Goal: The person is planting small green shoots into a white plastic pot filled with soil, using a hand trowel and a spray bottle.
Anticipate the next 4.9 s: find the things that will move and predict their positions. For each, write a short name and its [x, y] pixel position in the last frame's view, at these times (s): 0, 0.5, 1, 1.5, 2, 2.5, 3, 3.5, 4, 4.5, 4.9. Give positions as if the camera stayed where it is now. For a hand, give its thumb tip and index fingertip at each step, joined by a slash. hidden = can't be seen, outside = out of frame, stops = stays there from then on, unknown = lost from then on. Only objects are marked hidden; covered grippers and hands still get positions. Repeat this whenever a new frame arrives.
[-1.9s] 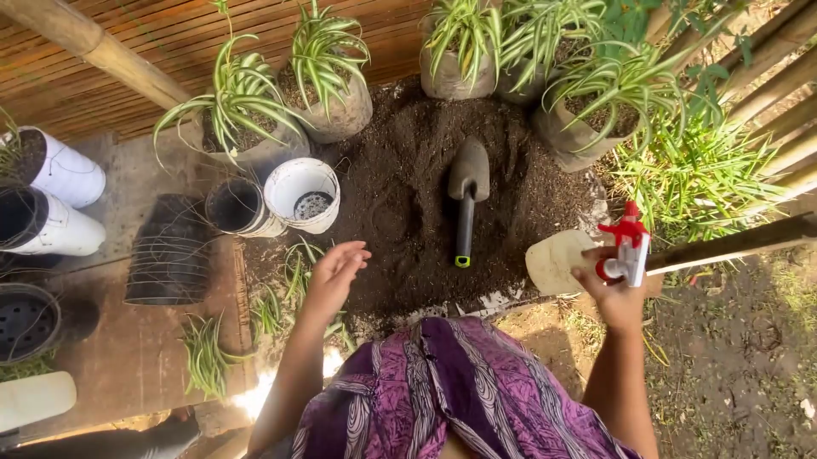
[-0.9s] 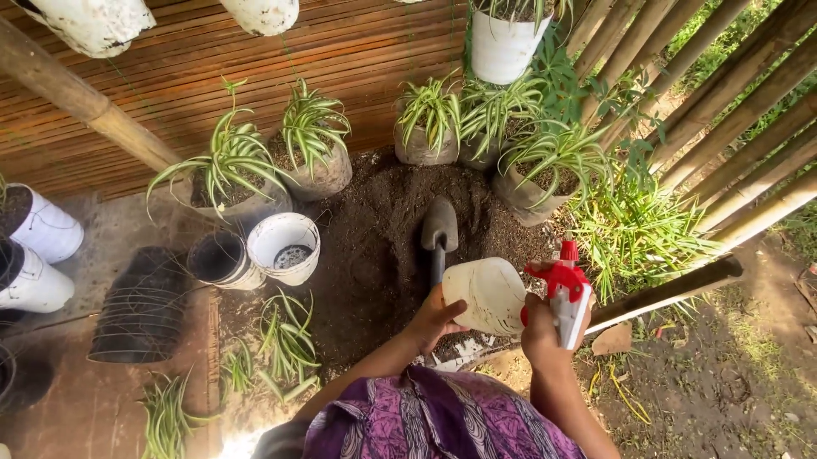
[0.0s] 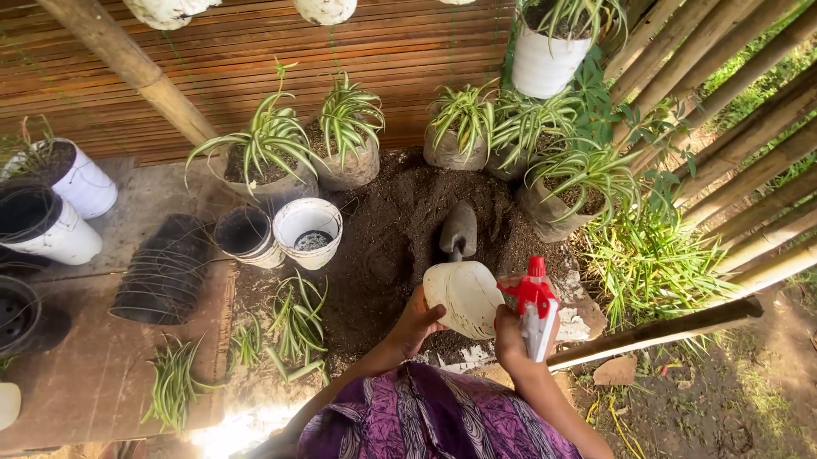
white spray bottle with red trigger: [488, 301] [456, 300] [420, 298] [395, 299] [405, 296] [433, 296] [465, 306] [491, 314] [482, 313] [454, 301] [425, 291]
left hand: [449, 301]/[447, 282] [416, 314]/[419, 280] [391, 317]/[390, 280] [376, 317]/[373, 282] [379, 320]/[379, 281] [398, 311]/[404, 276] [423, 312]/[436, 276] [447, 313]/[455, 281] [439, 314]/[446, 282] [415, 310]/[426, 278] [391, 306]/[396, 272]
right hand: [501, 295]/[510, 274] [467, 319]/[462, 284] [429, 320]/[415, 287] [398, 325]/[378, 293] [412, 324]/[396, 295] [440, 322]/[432, 293] [472, 334]/[474, 306] [498, 332]/[510, 308] [487, 329]/[493, 308] [466, 322]/[461, 302] [437, 312]/[425, 296]

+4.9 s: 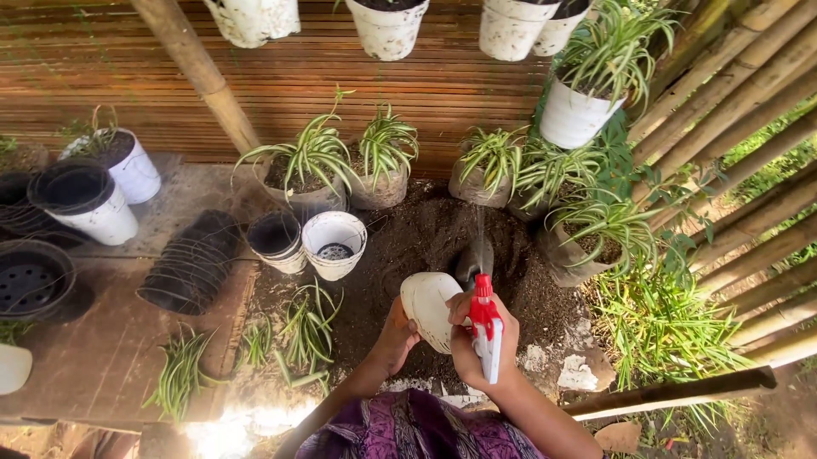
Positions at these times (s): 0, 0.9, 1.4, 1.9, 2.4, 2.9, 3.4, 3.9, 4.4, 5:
white spray bottle with red trigger: [449, 314] [416, 307] [431, 309] [455, 314] [476, 320] [494, 329] [496, 331] [468, 321] [432, 309] [415, 308]
left hand: [413, 324]/[418, 292] [394, 323]/[397, 287] [399, 322]/[401, 288] [419, 323]/[424, 291] [435, 322]/[444, 291] [450, 326]/[456, 296] [454, 327]/[459, 300] [429, 324]/[436, 295] [399, 318]/[404, 285] [387, 321]/[394, 286]
right hand: [462, 336]/[455, 318] [431, 334]/[416, 311] [444, 333]/[437, 314] [470, 340]/[465, 313] [485, 345]/[492, 316] [501, 351]/[523, 320] [505, 349]/[524, 315] [480, 343]/[485, 313] [442, 333]/[435, 305] [414, 321]/[417, 306]

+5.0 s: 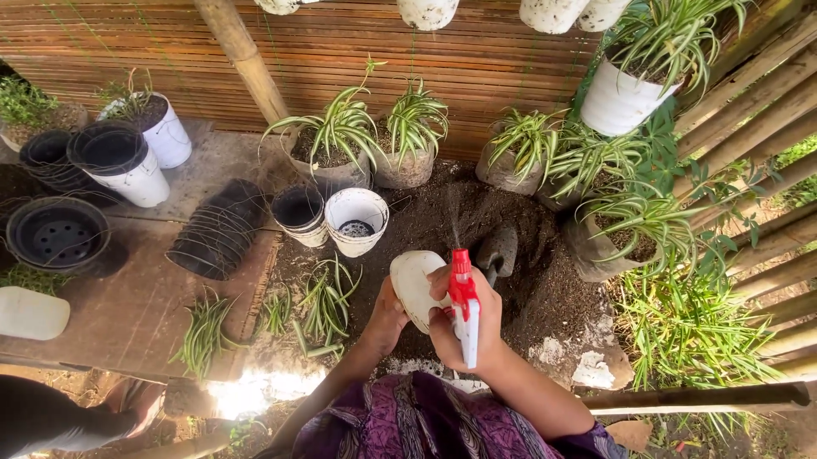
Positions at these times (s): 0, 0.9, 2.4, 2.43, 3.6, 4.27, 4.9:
white spray bottle with red trigger: [433, 295] [502, 311] [479, 302] [474, 301] [611, 309] [590, 336] [591, 325]
left hand: [403, 305]/[411, 271] [455, 300]/[460, 278] [439, 296]/[446, 276] [435, 297]/[443, 275] [399, 305]/[374, 276] [399, 306]/[383, 275] [395, 296]/[380, 269]
right hand: [433, 307]/[438, 293] [504, 320]/[529, 304] [482, 313]/[497, 299] [477, 314]/[491, 297] [648, 312]/[662, 285] [625, 346]/[661, 323] [620, 342]/[680, 338]

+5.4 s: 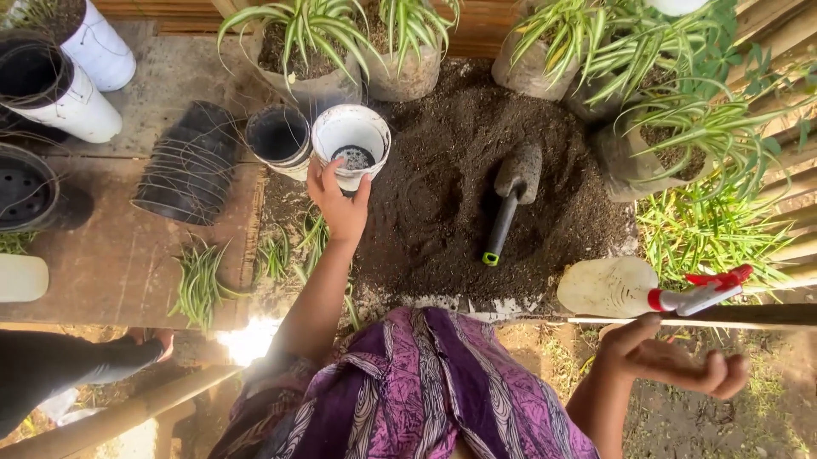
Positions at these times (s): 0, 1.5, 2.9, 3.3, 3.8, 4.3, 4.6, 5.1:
white plastic pot with wire hanger: [351, 143] [381, 143] [456, 229] [466, 238] [414, 162] [430, 182] stops
left hand: [368, 176]/[345, 161] [385, 183]/[342, 124] [437, 243]/[416, 187] [450, 267]/[439, 220] [421, 201]/[403, 194] [453, 233]/[415, 178] [474, 218]/[428, 153] [411, 181]/[383, 160]
right hand: [679, 320]/[722, 345] [461, 158]/[445, 158] [451, 238]/[436, 237] [449, 245]/[430, 243] [515, 196]/[515, 183] [501, 231]/[521, 211] [505, 234]/[526, 208] [503, 242]/[524, 218]

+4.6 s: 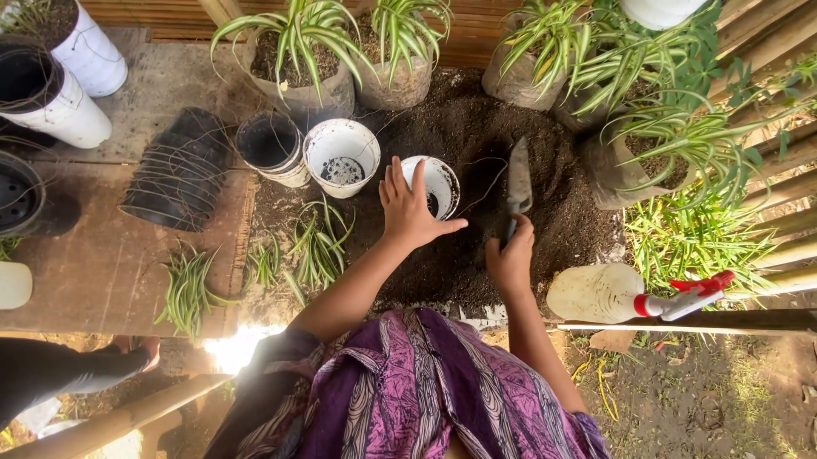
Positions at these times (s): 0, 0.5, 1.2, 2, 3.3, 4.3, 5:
hand trowel with green-tipped handle: [517, 198] [507, 204] [536, 216] [533, 262] [545, 179] [513, 119] [467, 87]
left hand: [465, 224]/[420, 160] [404, 186]/[376, 165] [425, 216]/[372, 182] [417, 243]/[392, 209] [415, 237]/[394, 211] [412, 234]/[394, 211] [413, 230]/[395, 207]
right hand: [496, 239]/[516, 214] [494, 248]/[515, 224] [545, 219]/[549, 210] [534, 269]/[541, 256] [534, 193]/[536, 175] [511, 131]/[505, 120] [467, 101]/[468, 88]

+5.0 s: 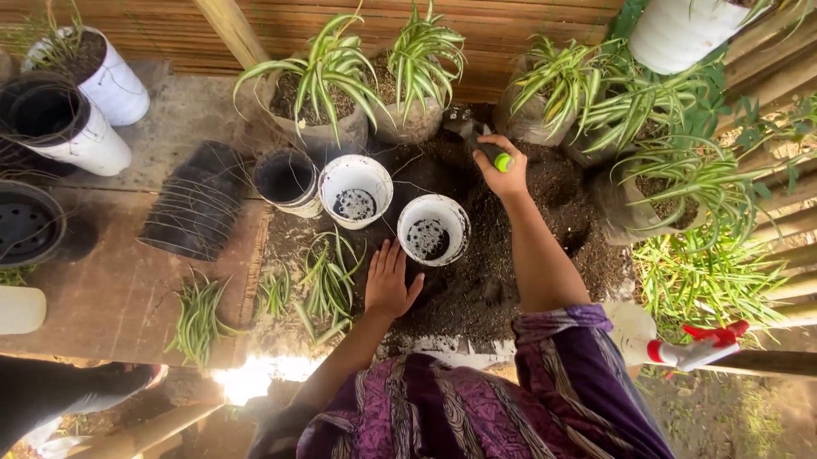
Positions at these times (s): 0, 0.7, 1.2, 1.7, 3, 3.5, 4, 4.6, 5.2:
hand trowel with green-tipped handle: [480, 140] [600, 216] [563, 265] [586, 303] [567, 274] [567, 270] [564, 272] [525, 269] [550, 256]
left hand: [423, 274]/[405, 250] [423, 279]/[406, 256] [422, 280]/[406, 256] [421, 278]/[402, 248] [420, 277]/[403, 252] [401, 358]/[405, 360] [413, 376]/[420, 379] [388, 350]/[396, 346] [443, 279]/[391, 234]
right hand: [479, 150]/[480, 138] [605, 235]/[616, 230] [563, 285]/[571, 276] [605, 323]/[618, 319] [599, 293]/[600, 288] [601, 286]/[598, 279] [599, 289]/[597, 282] [567, 279]/[566, 272] [567, 283]/[575, 273]

